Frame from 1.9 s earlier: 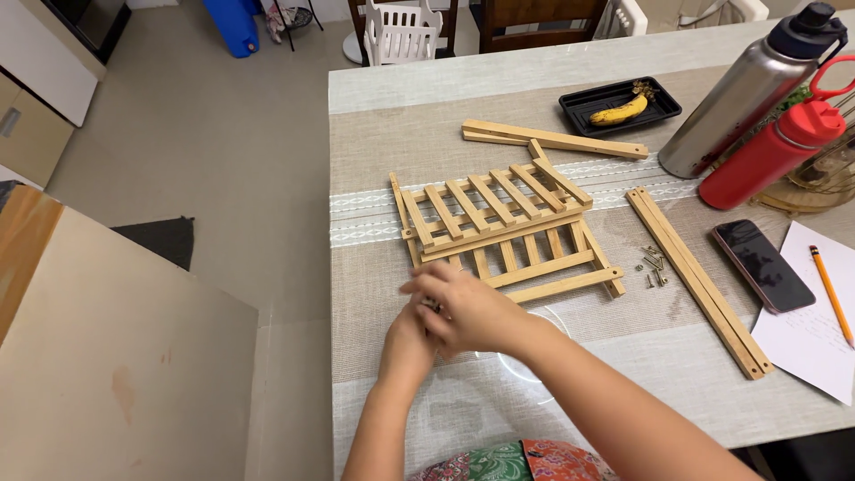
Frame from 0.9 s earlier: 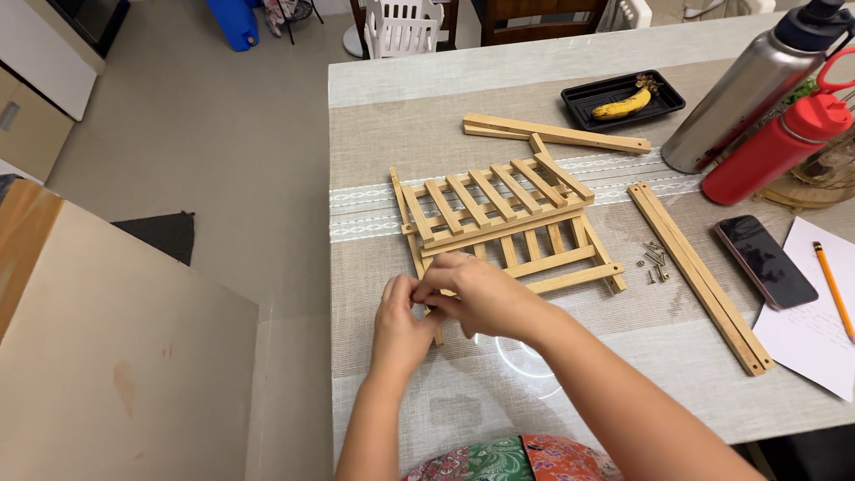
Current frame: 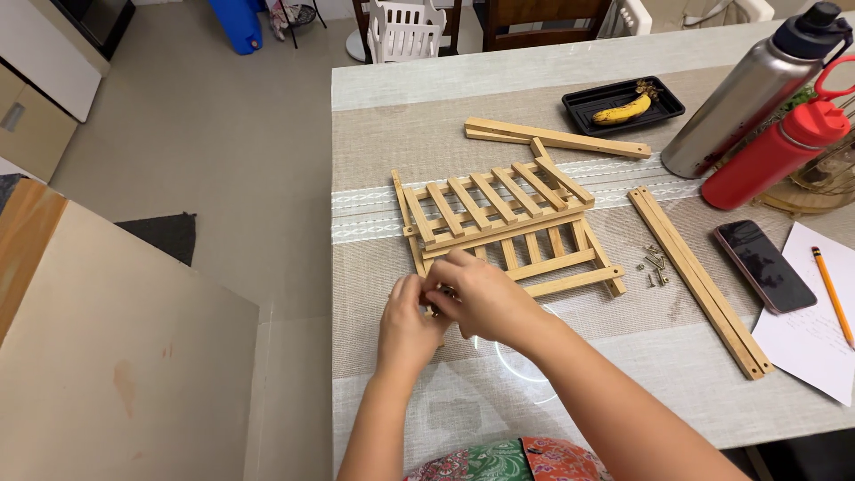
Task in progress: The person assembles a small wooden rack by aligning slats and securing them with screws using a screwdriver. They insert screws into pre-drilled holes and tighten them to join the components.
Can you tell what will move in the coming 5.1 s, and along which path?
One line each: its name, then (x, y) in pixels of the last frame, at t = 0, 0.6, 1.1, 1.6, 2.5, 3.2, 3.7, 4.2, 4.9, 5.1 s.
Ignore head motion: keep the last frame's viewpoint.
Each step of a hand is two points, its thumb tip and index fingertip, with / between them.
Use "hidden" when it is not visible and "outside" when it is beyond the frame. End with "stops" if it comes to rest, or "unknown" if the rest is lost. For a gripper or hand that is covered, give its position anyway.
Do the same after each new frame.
small dark-handled screwdriver: (432, 302) (434, 294) (434, 302) (431, 303) (433, 292) (433, 295) (444, 287) stops
left hand: (448, 310)/(429, 294) (449, 308)/(435, 285) (450, 309)/(435, 292) (441, 311)/(434, 286) (441, 303)/(426, 272) (446, 300)/(433, 280) (446, 306)/(435, 276) (451, 307)/(436, 278) (445, 303)/(438, 272) (448, 300)/(435, 281)
right hand: (430, 303)/(427, 290) (439, 294)/(442, 276) (435, 306)/(424, 295) (432, 311)/(425, 290) (434, 299)/(425, 278) (438, 300)/(422, 275) (463, 301)/(431, 288) (448, 296)/(432, 290) (443, 294)/(421, 278) (431, 296)/(429, 278)

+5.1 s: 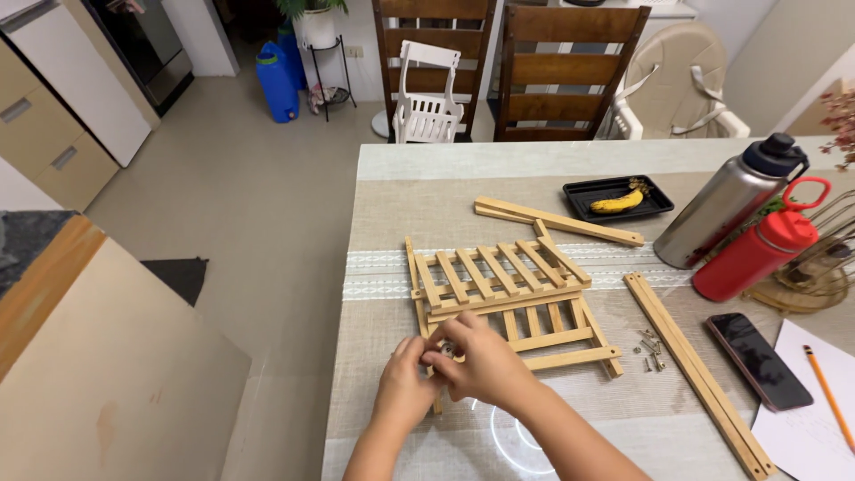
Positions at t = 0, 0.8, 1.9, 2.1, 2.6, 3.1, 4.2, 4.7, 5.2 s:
left hand: (446, 370)/(435, 349) (444, 363)/(417, 350) (437, 373)/(431, 339) (439, 372)/(427, 353) (437, 372)/(424, 355) (442, 379)/(438, 345) (442, 381)/(437, 339) (448, 376)/(435, 353) (454, 380)/(443, 355)

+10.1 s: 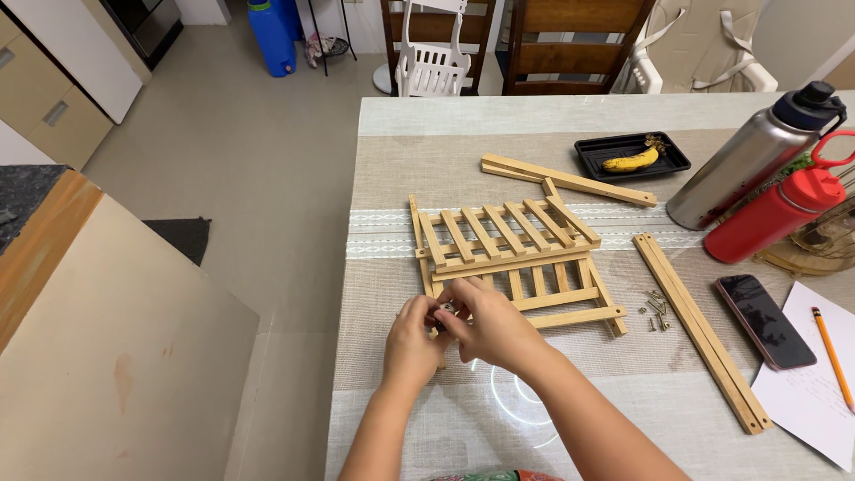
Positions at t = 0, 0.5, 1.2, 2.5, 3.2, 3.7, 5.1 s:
right hand: (440, 321)/(441, 305) (440, 314)/(448, 303) (441, 318)/(441, 306) (452, 319)/(440, 306) (468, 321)/(455, 315) (443, 309)/(444, 303) (447, 314)/(434, 299)

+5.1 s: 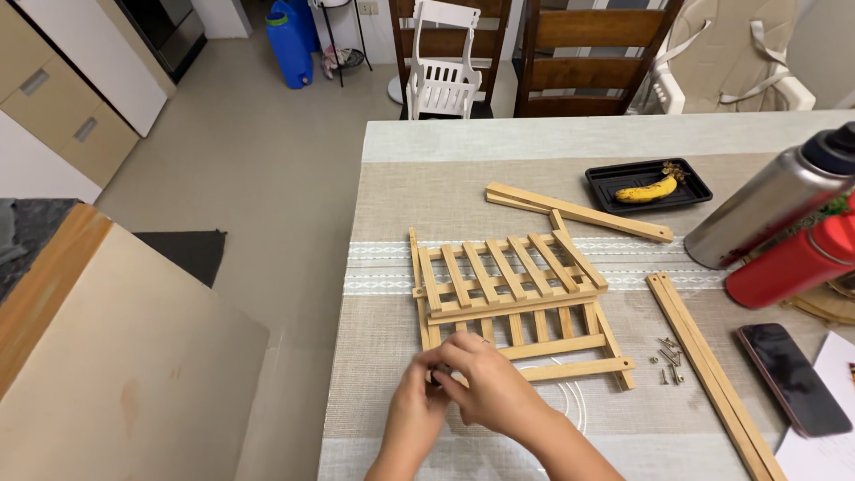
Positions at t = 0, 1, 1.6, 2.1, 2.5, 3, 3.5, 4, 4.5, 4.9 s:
small dark-handled screwdriver: (437, 375) (439, 372) (437, 368) (436, 374) (435, 378) (442, 369) (438, 374) (437, 374) (432, 363) (436, 355)
left hand: (449, 384)/(439, 358) (448, 374)/(439, 355) (443, 376)/(434, 353) (439, 375)/(438, 349) (451, 382)/(443, 353) (449, 377)/(435, 362) (452, 379)/(442, 357) (447, 374)/(437, 355) (453, 380)/(434, 342) (447, 358)/(435, 331)
right hand: (440, 380)/(428, 362) (437, 381)/(427, 364) (439, 385)/(428, 364) (443, 389)/(429, 373) (434, 376)/(434, 366) (433, 375)/(439, 364) (428, 376)/(428, 362) (432, 374)/(429, 357) (462, 383)/(440, 353) (521, 427)/(510, 406)

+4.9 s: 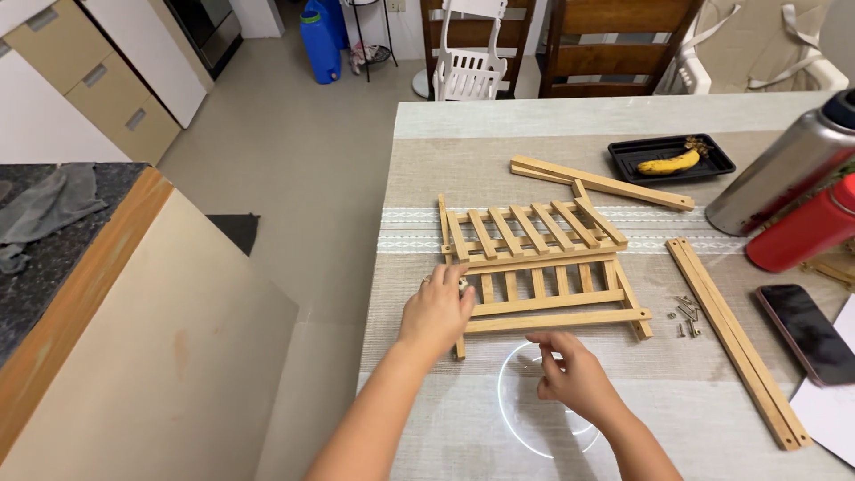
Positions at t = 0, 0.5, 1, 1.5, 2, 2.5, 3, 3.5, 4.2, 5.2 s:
small dark-handled screwdriver: (462, 286) (450, 312) (458, 306) (454, 310) (466, 298) (444, 310) stops
left hand: (472, 289)/(462, 265) (462, 311)/(445, 290) (461, 327)/(462, 306) (445, 313)/(455, 306) (490, 299)/(480, 301) (472, 324)/(454, 310) (464, 320)/(451, 301) (463, 312)/(465, 290) (465, 316)/(445, 303) (461, 319)/(456, 291)
right hand: (539, 356)/(528, 340) (558, 367)/(548, 351) (545, 363)/(531, 347) (544, 365)/(529, 352) (544, 363)/(529, 349) (530, 359)/(514, 346) (533, 363)/(516, 350) (530, 360)/(513, 350) (521, 362)/(505, 350) (521, 362)/(504, 351)

